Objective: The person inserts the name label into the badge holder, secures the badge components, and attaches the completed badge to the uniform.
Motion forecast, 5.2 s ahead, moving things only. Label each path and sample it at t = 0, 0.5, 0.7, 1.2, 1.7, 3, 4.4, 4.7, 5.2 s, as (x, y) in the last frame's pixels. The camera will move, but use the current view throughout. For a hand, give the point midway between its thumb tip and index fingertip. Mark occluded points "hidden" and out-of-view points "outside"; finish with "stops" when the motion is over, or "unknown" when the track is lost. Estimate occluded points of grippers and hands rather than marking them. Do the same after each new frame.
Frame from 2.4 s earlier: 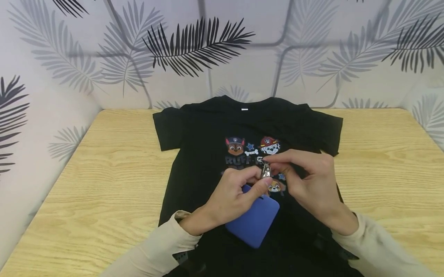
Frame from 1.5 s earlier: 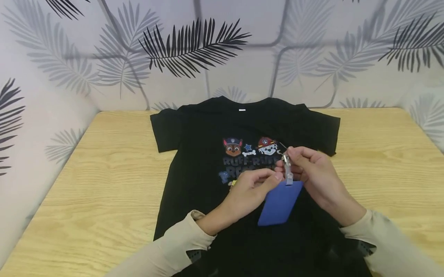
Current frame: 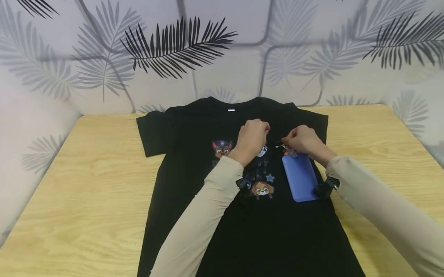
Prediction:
blue badge holder with metal clip: (300, 176) (302, 170) (300, 170) (300, 168) (305, 170) (307, 169) (301, 164) stops
right hand: (280, 144) (279, 135) (276, 135) (277, 136) (279, 139) (279, 136) (271, 135) stops

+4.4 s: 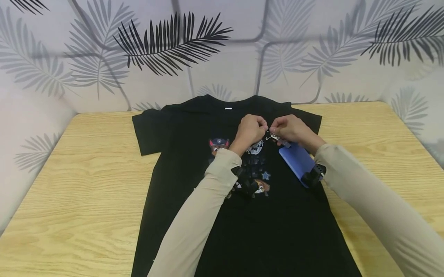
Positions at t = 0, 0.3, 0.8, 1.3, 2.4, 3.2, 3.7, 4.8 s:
blue badge holder with metal clip: (298, 162) (297, 162) (299, 162) (298, 162) (298, 161) (296, 161) (292, 161) (277, 169)
left hand: (264, 129) (264, 130) (262, 134) (264, 135) (260, 134) (259, 141) (254, 134) (266, 148)

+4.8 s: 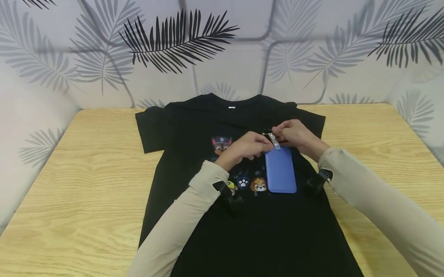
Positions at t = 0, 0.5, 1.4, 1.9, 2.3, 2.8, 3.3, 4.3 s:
blue badge holder with metal clip: (280, 169) (279, 172) (277, 163) (262, 174) (264, 178) (261, 183) (260, 183) (260, 171)
left hand: (270, 148) (260, 134) (275, 133) (260, 134) (258, 138) (255, 145) (256, 145) (261, 133)

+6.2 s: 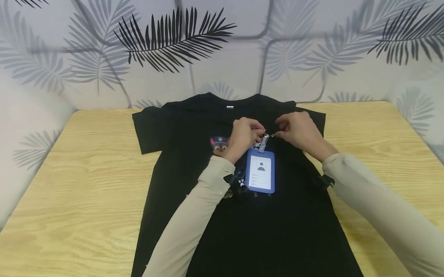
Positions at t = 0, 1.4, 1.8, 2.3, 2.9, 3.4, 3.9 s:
blue badge holder with metal clip: (260, 170) (262, 173) (267, 171) (279, 173) (283, 173) (283, 173) (280, 171)
left hand: (262, 131) (264, 133) (269, 132) (270, 136) (270, 140) (270, 137) (252, 130)
right hand: (273, 130) (276, 141) (277, 137) (277, 136) (277, 136) (276, 136) (280, 126)

